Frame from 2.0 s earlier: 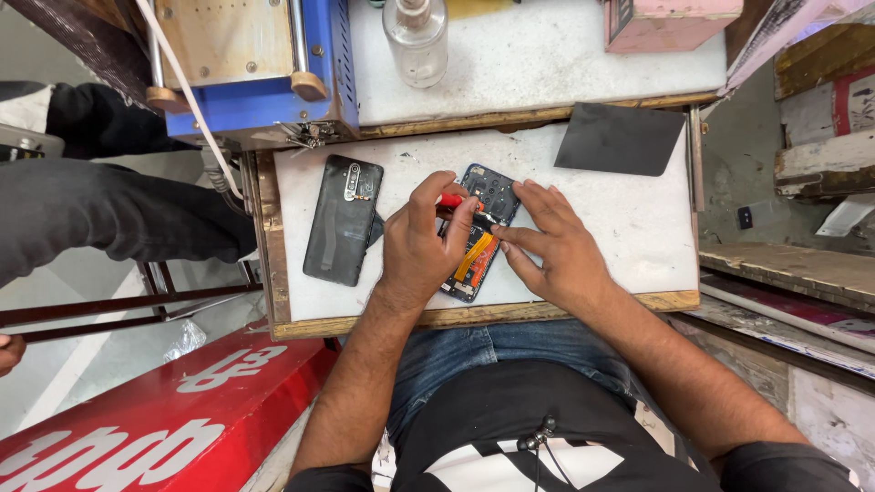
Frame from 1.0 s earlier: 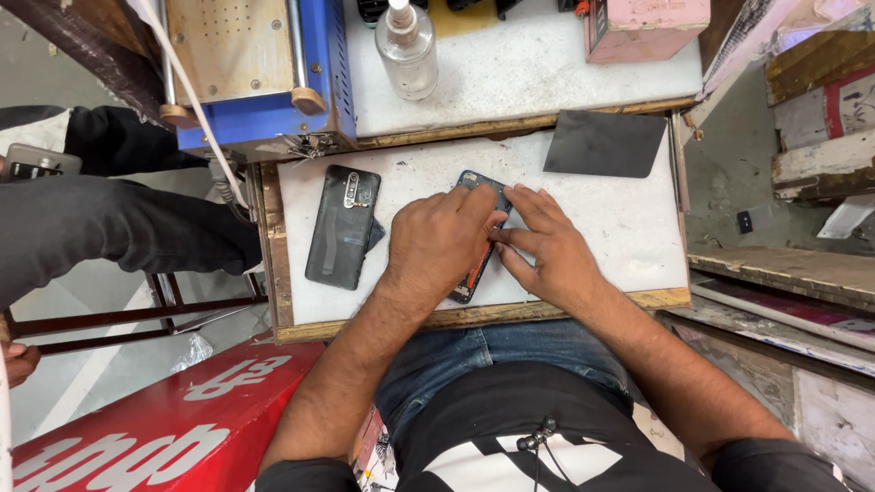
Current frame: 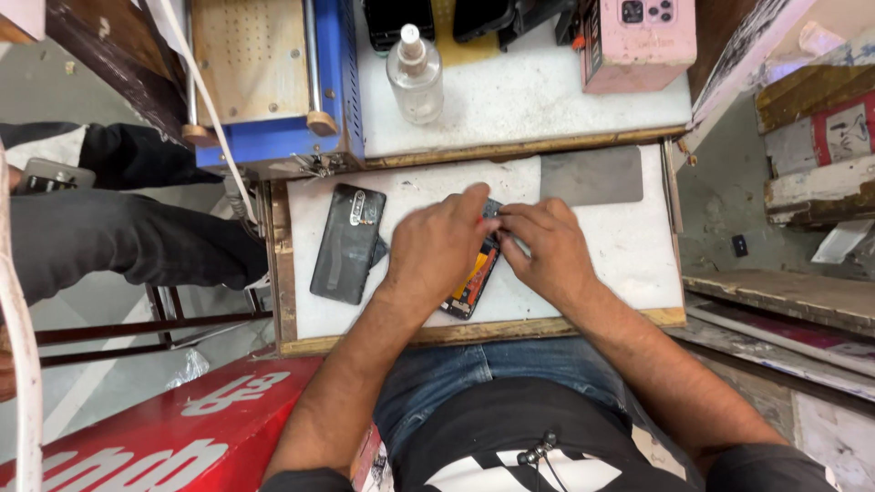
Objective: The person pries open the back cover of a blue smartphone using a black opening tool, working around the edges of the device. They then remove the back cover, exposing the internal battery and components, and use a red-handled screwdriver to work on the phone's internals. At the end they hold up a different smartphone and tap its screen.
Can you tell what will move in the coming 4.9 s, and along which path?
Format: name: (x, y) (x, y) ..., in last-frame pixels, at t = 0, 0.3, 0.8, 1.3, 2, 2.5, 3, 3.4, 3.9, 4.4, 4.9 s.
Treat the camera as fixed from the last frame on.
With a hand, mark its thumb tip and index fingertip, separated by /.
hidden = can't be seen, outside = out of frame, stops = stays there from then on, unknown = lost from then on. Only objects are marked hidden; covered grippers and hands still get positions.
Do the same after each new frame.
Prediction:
red-handled screwdriver: hidden hidden (477, 232) (466, 235) (467, 225) (462, 223) (461, 213) (474, 211) (482, 209) (491, 207) (487, 201)
left hand: (493, 228)/(485, 204) (492, 234)/(488, 203) (494, 234)/(478, 207) (484, 239)/(468, 211) (485, 228)/(467, 202) (481, 226)/(460, 199) (480, 213)/(457, 188) (492, 212)/(476, 185) (505, 222)/(501, 198) (506, 212)/(492, 186) (505, 205)/(492, 180)
right hand: (505, 237)/(502, 222) (502, 237)/(500, 220) (498, 253)/(497, 232) (502, 249)/(499, 238) (504, 241)/(500, 226) (504, 236)/(495, 220) (531, 208)/(525, 198) (538, 205)/(528, 194) (552, 218)/(536, 216) (544, 217)/(531, 218) (537, 213)/(524, 215)

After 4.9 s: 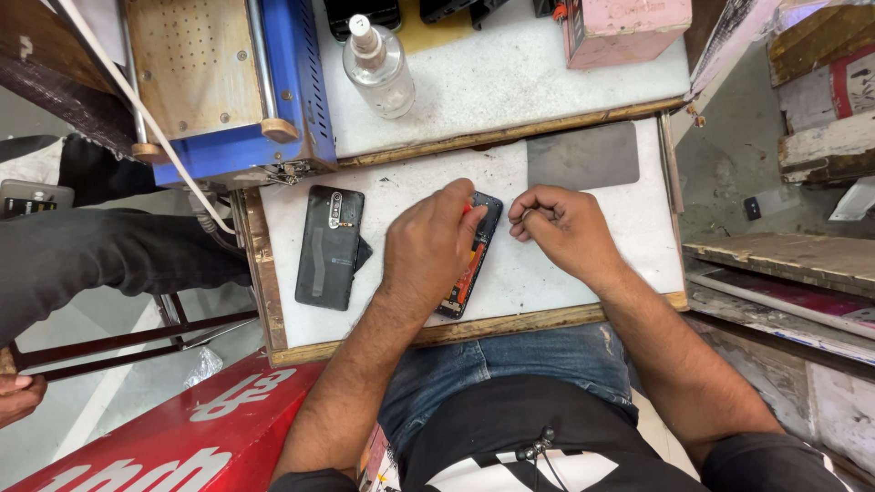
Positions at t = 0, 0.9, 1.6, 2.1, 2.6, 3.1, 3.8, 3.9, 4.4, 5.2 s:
left hand: (487, 212)/(471, 186) (483, 222)/(490, 200) (476, 232)/(480, 203) (484, 228)/(479, 202) (477, 226)/(481, 199) (465, 220)/(468, 191) (483, 217)/(468, 190) (482, 221)/(481, 188) (476, 206)/(452, 184) (489, 204)/(506, 175)
right hand: (526, 212)/(512, 216) (525, 217)/(508, 212) (493, 209)/(493, 203) (495, 208)/(496, 209) (491, 200)/(496, 208) (528, 179)/(534, 181) (531, 219)/(516, 218) (519, 218)/(502, 217) (507, 227)/(498, 231) (527, 197)/(512, 220)

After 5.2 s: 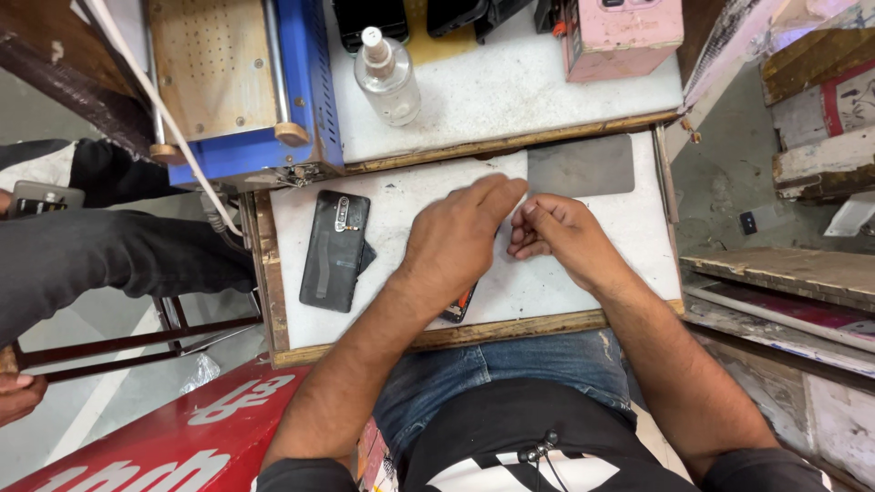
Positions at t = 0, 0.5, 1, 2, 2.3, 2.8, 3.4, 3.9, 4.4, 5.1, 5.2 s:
red-handled screwdriver: (476, 206) (485, 204) (482, 202) (475, 198) (470, 196) (457, 192) (462, 195) (468, 193) (473, 190) (492, 212) hidden
left hand: (493, 208)/(509, 180) (488, 195)/(497, 156) (493, 199)/(495, 171) (491, 193)/(473, 170) (488, 196)/(468, 175) (474, 190)/(455, 172) (479, 193)/(460, 174) (489, 199)/(498, 169) (497, 195)/(476, 167) (490, 203)/(499, 172) (495, 206)/(509, 183)
right hand: (529, 203)/(514, 225) (526, 202)/(507, 206) (523, 203)/(504, 208) (521, 219)/(502, 206) (513, 221)/(499, 210) (522, 211)/(504, 206) (521, 212)/(505, 206) (521, 210)/(504, 204) (514, 221)/(501, 210) (532, 198)/(514, 217) (531, 198)/(512, 215)

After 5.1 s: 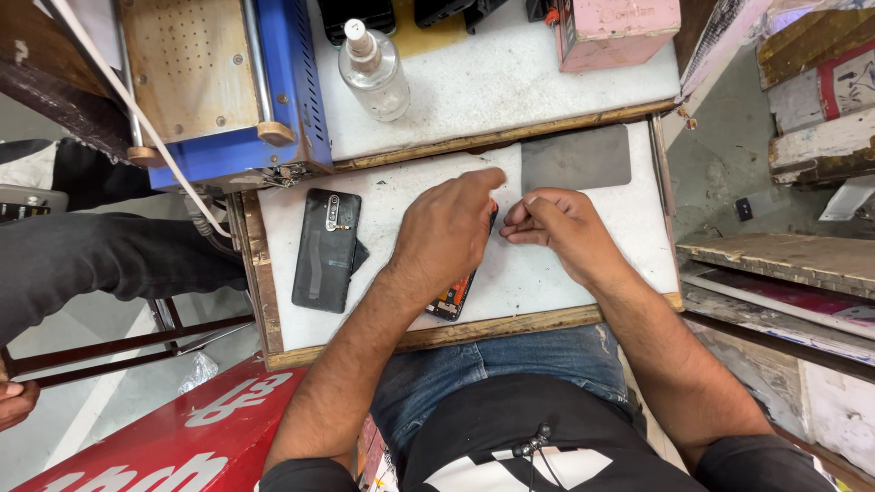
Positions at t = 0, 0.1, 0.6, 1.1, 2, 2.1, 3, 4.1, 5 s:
red-handled screwdriver: (492, 217) hidden hidden hidden hidden hidden (444, 200) hidden hidden
left hand: (489, 208)/(498, 177) (494, 210)/(509, 187) (508, 214)/(519, 187) (508, 212)/(520, 177) (498, 203)/(488, 188) (494, 208)/(499, 185) (471, 200)/(446, 177) (479, 239)/(493, 223) (481, 235)/(471, 226)
right hand: (531, 199)/(514, 218) (530, 199)/(511, 217) (525, 215)/(501, 206) (522, 218)/(496, 204) (523, 226)/(494, 206) (523, 224)/(494, 202) (518, 212)/(506, 220) (520, 217)/(503, 222) (513, 225)/(494, 230)

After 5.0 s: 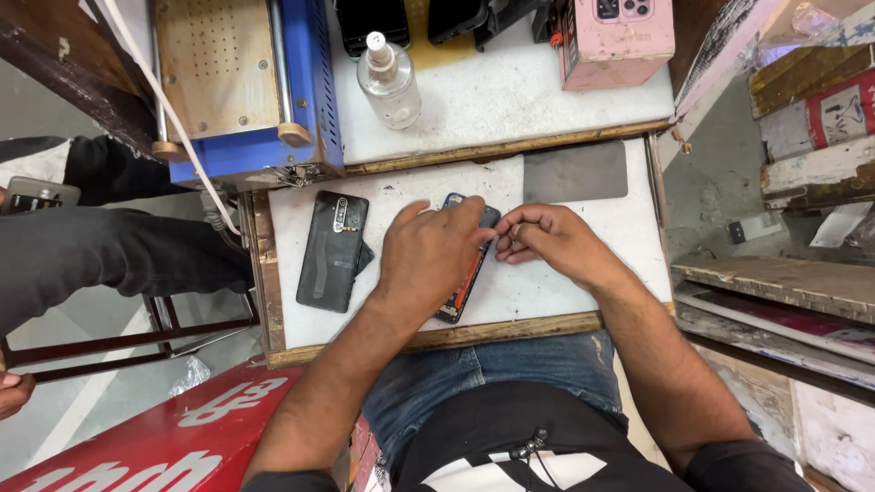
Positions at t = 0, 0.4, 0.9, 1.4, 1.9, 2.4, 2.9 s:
red-handled screwdriver: hidden hidden (476, 228) (459, 221) stops
left hand: (487, 234)/(479, 226) (486, 242)/(493, 222) (490, 236)/(481, 214) (477, 222)/(462, 198) stops

